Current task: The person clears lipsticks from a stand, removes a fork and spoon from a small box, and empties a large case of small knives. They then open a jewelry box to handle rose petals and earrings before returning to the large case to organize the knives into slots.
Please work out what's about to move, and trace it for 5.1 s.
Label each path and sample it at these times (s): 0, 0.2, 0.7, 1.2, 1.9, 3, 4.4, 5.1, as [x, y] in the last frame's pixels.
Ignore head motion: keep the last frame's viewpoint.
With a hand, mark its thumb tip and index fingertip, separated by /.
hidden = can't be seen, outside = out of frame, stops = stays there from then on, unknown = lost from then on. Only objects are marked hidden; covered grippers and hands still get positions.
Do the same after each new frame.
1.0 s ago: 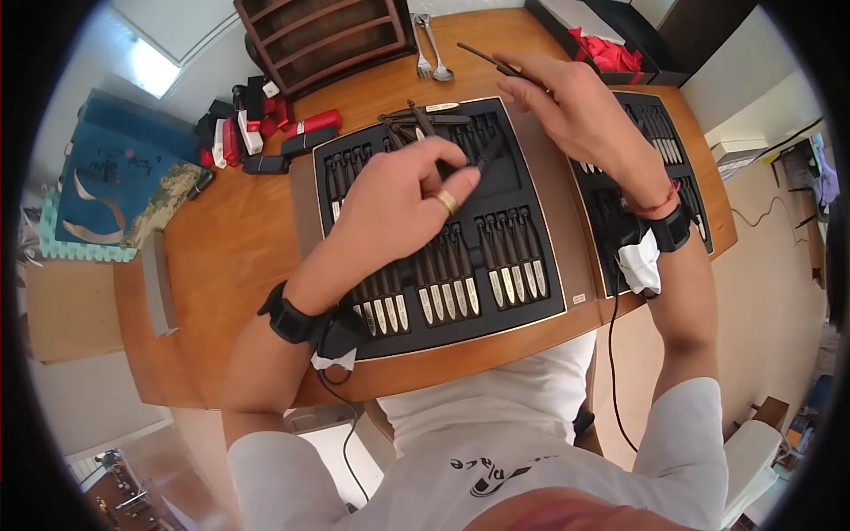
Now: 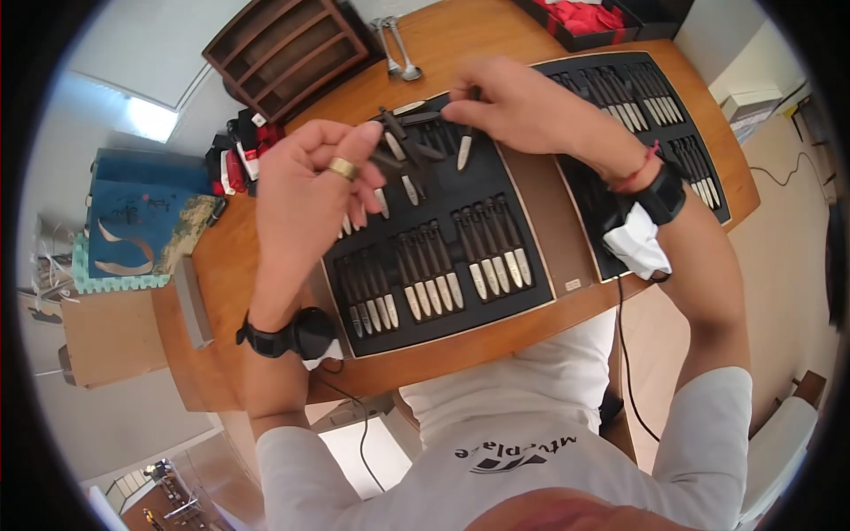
small dark-handled knife: [467, 135] [475, 139] [476, 142] [477, 144] [476, 153] stops
small dark-handled knife: [388, 161] [424, 148] [444, 147] [460, 146] [468, 159] [462, 150] hidden [464, 161]
small dark-handled knife: hidden hidden hidden hidden hidden hidden [382, 167] [417, 118]
left hand: [373, 124]/[375, 146] [424, 115]/[410, 139] [452, 123]/[435, 117] [463, 148]/[438, 157] [470, 153]/[457, 151] [481, 168]/[464, 138] [378, 134]/[354, 161] [407, 97]/[395, 121]
right hand: [447, 110]/[466, 106] [451, 119]/[465, 99] [469, 132]/[463, 104] [477, 103]/[480, 101] [478, 119]/[472, 107] [471, 106]/[481, 107] [444, 152]/[453, 142] [480, 152]/[494, 144]

